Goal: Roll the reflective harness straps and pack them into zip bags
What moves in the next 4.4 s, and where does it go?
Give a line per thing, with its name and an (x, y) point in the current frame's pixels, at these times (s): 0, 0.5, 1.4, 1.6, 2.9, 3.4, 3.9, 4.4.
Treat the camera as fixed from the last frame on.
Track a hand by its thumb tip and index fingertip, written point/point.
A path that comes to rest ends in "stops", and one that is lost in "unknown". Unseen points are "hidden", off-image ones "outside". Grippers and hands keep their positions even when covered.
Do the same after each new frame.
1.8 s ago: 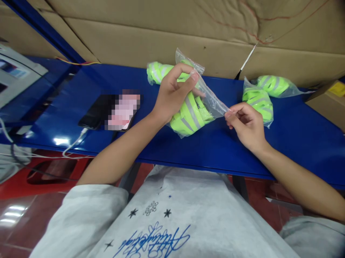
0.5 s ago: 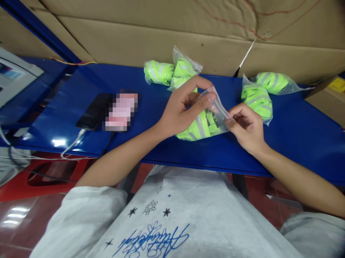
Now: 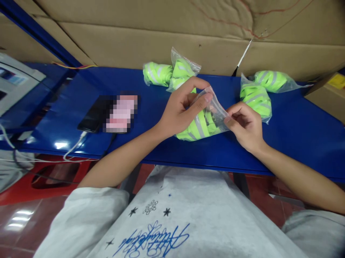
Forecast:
zip bag with rolled neon reflective harness: (201, 122) (204, 128) (206, 132) (206, 132) (218, 130) (208, 95) stops
left hand: (219, 98)/(209, 99) (225, 107)/(215, 105) (225, 115)/(221, 108) (226, 117)/(220, 112) (231, 145)/(237, 115) (206, 104)/(201, 83) (208, 114)/(212, 112) (211, 121)/(212, 119)
right hand: (221, 117)/(227, 121) (220, 121)/(227, 124) (224, 122)/(227, 123) (224, 123)/(225, 122) (233, 121)/(230, 119) (224, 123)/(225, 106) (220, 119)/(216, 119) (216, 125)/(212, 125)

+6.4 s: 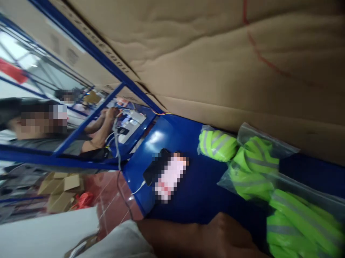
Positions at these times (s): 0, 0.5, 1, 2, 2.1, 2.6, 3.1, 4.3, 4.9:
zip bag with rolled neon reflective harness: (254, 166) (254, 166) (254, 166) (248, 210) (247, 204) (246, 204) (245, 200) (249, 207) (251, 217)
left hand: outside (238, 196)/(247, 194) (228, 196)/(241, 195) outside outside outside outside/(270, 257) outside outside

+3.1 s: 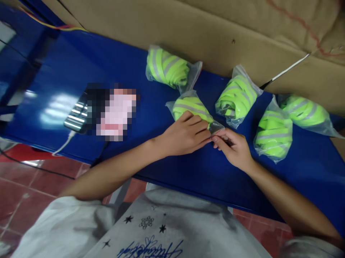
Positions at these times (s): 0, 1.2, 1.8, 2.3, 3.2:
zip bag with rolled neon reflective harness: (192, 112) (196, 115) (197, 116) (198, 117) (219, 138)
left hand: (210, 140)/(204, 137) (211, 144)/(206, 139) (205, 136)/(201, 141) (208, 139)/(204, 140) (205, 148)/(225, 131)
right hand: (213, 139)/(212, 140) (215, 143)/(214, 143) (220, 141)/(226, 148) (215, 140)/(222, 146) (211, 144)/(216, 137)

